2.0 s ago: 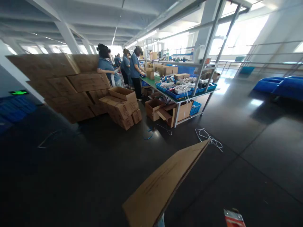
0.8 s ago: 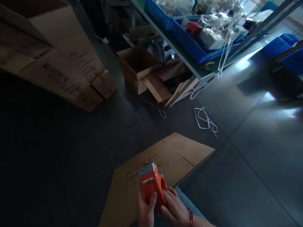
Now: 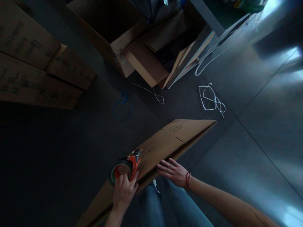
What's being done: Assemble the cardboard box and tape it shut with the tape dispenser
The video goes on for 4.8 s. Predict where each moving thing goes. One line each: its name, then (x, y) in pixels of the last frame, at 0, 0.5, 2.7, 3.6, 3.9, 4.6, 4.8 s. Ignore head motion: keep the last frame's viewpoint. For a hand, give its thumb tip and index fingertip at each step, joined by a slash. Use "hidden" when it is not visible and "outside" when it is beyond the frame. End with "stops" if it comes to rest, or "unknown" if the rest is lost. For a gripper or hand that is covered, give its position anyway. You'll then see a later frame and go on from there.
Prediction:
brown cardboard box: (151, 159) (129, 165) (138, 152) (142, 146) (142, 152) (138, 149) (138, 149)
orange tape dispenser: (127, 168) (120, 130) (63, 188) (137, 153) (134, 149) (147, 160) (148, 161)
left hand: (135, 181)/(138, 172) (129, 143)/(126, 144) (83, 188)/(84, 181) (144, 157)/(143, 152) (138, 154)/(144, 149) (144, 164)/(140, 165) (144, 165)/(140, 166)
right hand: (168, 179)/(159, 174) (133, 187)/(136, 187) (170, 162)/(172, 159) (189, 138)/(193, 134) (158, 145)/(155, 137) (160, 145)/(157, 138) (162, 150)/(159, 153)

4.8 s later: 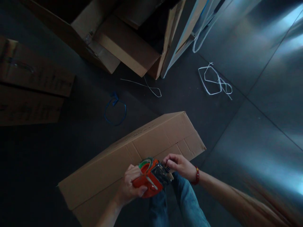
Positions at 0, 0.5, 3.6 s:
brown cardboard box: (133, 164) (143, 155) (103, 182)
orange tape dispenser: (151, 177) (181, 155) (70, 207)
left hand: (146, 188)/(142, 185) (182, 157)/(173, 163) (75, 207)/(80, 212)
right hand: (168, 159)/(164, 163) (222, 126)/(221, 131) outside/(48, 219)

